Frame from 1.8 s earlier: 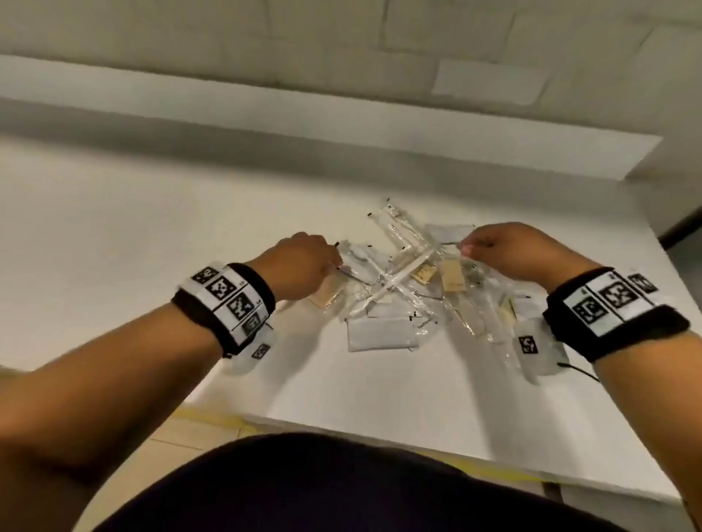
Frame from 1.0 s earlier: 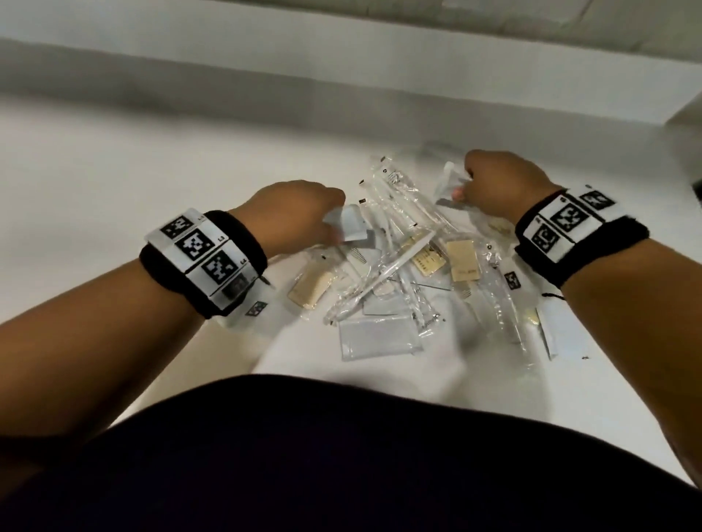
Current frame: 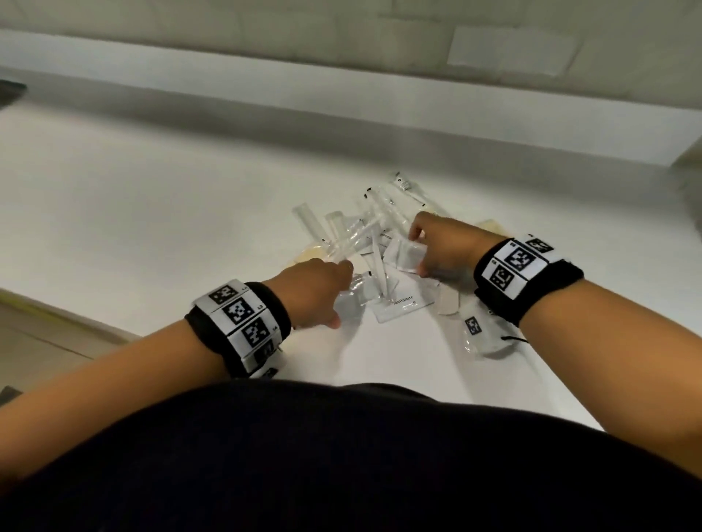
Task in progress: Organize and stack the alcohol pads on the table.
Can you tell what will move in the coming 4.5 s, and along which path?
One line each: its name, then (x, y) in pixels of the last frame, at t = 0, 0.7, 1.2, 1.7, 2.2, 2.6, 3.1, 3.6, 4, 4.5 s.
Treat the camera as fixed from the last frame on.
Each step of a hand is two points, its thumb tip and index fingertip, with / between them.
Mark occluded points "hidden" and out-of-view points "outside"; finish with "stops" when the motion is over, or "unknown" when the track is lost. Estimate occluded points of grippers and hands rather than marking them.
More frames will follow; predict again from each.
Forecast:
stack of large white sachets: (351, 302) (414, 279) (396, 291) (427, 292) (418, 153) (373, 147) (319, 132) (313, 145) (298, 142) (293, 142)
left hand: (340, 321)/(342, 288) (415, 286)/(419, 259) (383, 298)/(395, 270) (415, 302)/(418, 276) (430, 152)/(421, 142) (376, 118)/(396, 127) (337, 140)/(348, 133) (319, 170)/(325, 139) (304, 140)/(319, 137) (306, 146)/(317, 150)
right hand: (419, 271)/(414, 242) (515, 287)/(530, 287) (516, 331)/(532, 295) (519, 328)/(542, 287) (534, 176)/(563, 164) (380, 127)/(400, 120) (329, 156)/(347, 152) (375, 133)/(362, 118) (337, 154)/(342, 138) (333, 162)/(314, 156)

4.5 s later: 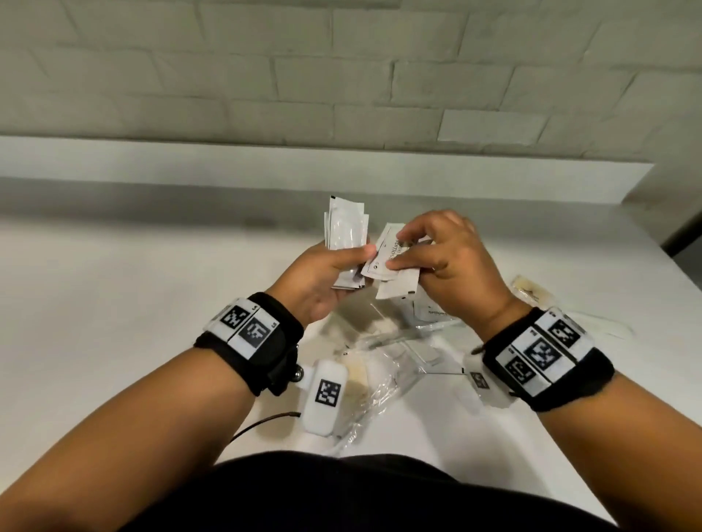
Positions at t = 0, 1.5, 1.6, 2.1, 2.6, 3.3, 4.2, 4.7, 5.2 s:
stack of large white sachets: (353, 241) (332, 254) (348, 253) (345, 245) (370, 268) (346, 256) (388, 273) (413, 277) (424, 247)
left hand: (371, 244)/(376, 245) (334, 221)/(355, 246) (360, 246)/(366, 247) (351, 249)/(348, 226) (364, 261)/(365, 254) (350, 247)/(351, 239) (343, 279)/(340, 247) (340, 259)/(334, 236) (342, 277)/(338, 248)
right hand: (408, 259)/(388, 256) (399, 246)/(385, 232) (393, 253)/(373, 253) (416, 245)/(412, 236) (371, 267)/(365, 245) (390, 274)/(362, 272) (398, 264)/(391, 254) (409, 265)/(405, 253) (421, 234)/(417, 222)

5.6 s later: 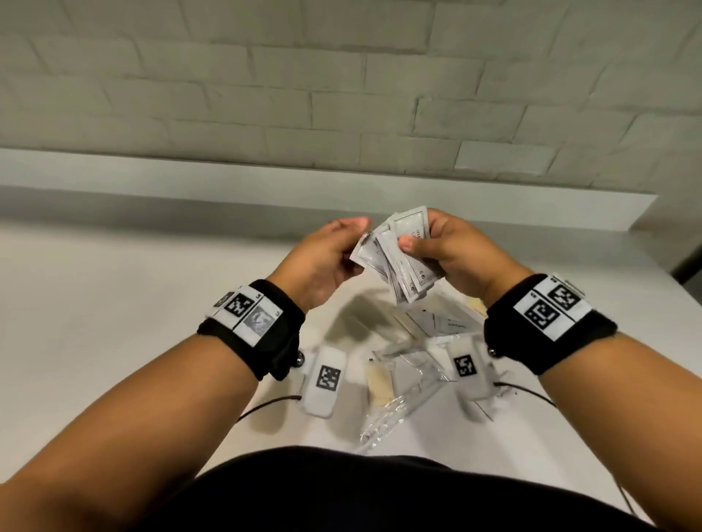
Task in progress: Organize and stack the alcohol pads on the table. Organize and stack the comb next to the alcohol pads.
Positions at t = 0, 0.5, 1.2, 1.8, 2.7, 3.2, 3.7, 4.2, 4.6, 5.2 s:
stack of large white sachets: (399, 255) (378, 257) (382, 268) (358, 251) (356, 264) (352, 230) (352, 217) stops
left hand: (374, 225)/(372, 225) (390, 221)/(420, 233) (380, 212)/(415, 240) (372, 243)/(367, 206) (344, 266)/(344, 253) (338, 237)/(340, 223) (340, 219)/(339, 210) (342, 210)/(331, 195) (388, 284)/(386, 275) (427, 343)/(436, 315)
right hand: (398, 246)/(390, 228) (387, 237)/(382, 209) (364, 308)/(378, 189) (365, 260)/(386, 241) (367, 266)/(366, 252) (367, 231)/(366, 218) (363, 217)/(357, 203) (369, 214)/(380, 198) (449, 263)/(452, 263) (472, 346)/(469, 316)

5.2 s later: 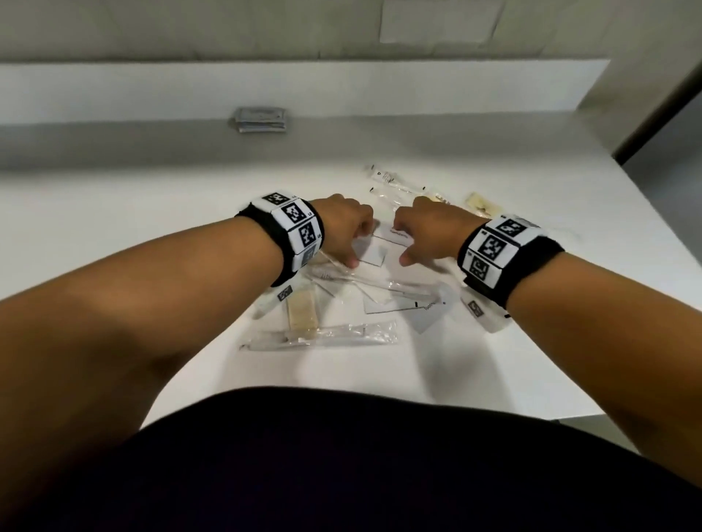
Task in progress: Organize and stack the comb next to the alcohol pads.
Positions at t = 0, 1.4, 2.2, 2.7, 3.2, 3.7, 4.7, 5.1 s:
stack of small white sachets: (373, 250) (419, 301) (459, 238) (398, 194) (302, 251) (357, 192) (416, 149) (389, 144)
left hand: (355, 264)/(363, 233) (402, 314)/(399, 290) (462, 249)/(442, 237) (423, 201)/(395, 197) (325, 252)/(314, 253) (375, 187)/(386, 197) (404, 117)/(445, 135) (405, 139)/(414, 138)
right hand: (402, 261)/(400, 229) (451, 318)/(438, 298) (508, 297)/(482, 260) (545, 242)/(568, 235) (509, 245)/(517, 241) (476, 270)/(483, 258) (419, 161)/(429, 135) (403, 175)/(437, 148)

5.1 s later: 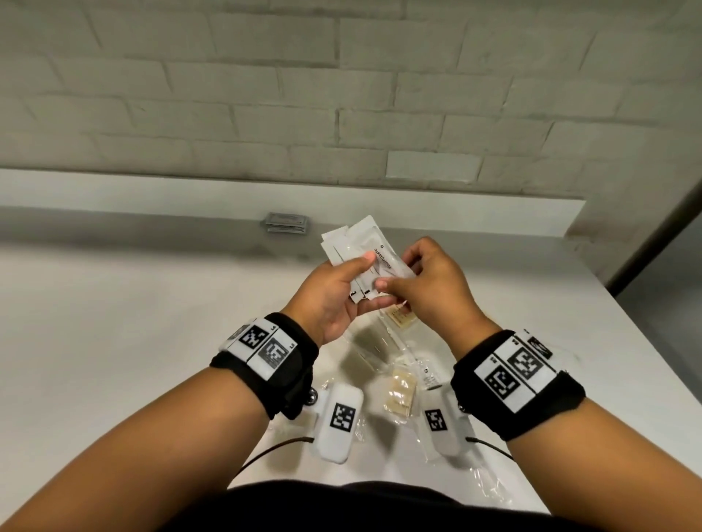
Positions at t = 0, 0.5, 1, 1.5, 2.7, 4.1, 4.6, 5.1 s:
stack of small white sachets: (365, 258) (353, 252) (375, 254) (356, 270) (404, 250) (419, 250) (433, 241) (373, 249)
left hand: (375, 256)/(386, 255) (364, 244)/(366, 243) (389, 269)/(389, 256) (364, 265)/(377, 260) (374, 266)/(384, 261) (365, 244)/(356, 270) (359, 266)/(355, 264) (366, 218)/(393, 231)
right hand: (373, 283)/(401, 265) (419, 263)/(429, 256) (397, 233)/(409, 238) (403, 236)/(399, 232) (397, 241)/(393, 238) (409, 235)/(407, 233) (424, 220)/(420, 221) (372, 221)/(368, 211)

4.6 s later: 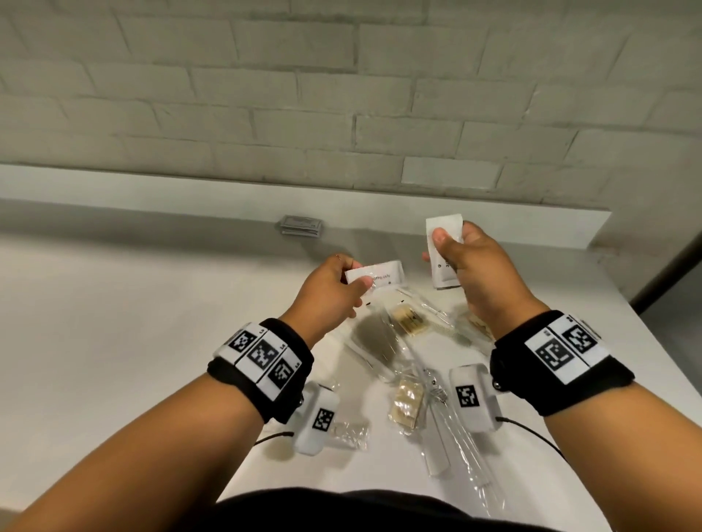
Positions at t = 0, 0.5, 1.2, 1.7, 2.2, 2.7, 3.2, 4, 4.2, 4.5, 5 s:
stack of small white sachets: (444, 251) (383, 256) (378, 266) (345, 233) (343, 254) (303, 277) (295, 246) stops
left hand: (369, 274)/(364, 272) (377, 226)/(404, 240) (394, 275)/(404, 269) (361, 214)/(365, 209) (342, 229)/(326, 213) (299, 286)/(295, 269) (292, 263)/(291, 249) (287, 255)/(287, 245) (287, 256)/(289, 244) (288, 257)/(286, 246) (281, 273)/(279, 246)
right hand: (436, 229)/(432, 230) (383, 229)/(379, 219) (372, 314)/(363, 205) (381, 232)/(382, 240) (353, 260)/(361, 265) (301, 277)/(310, 271) (301, 261)/(305, 254) (298, 262)/(307, 247) (298, 261)/(308, 245) (298, 263)/(309, 240) (338, 276)/(341, 261)

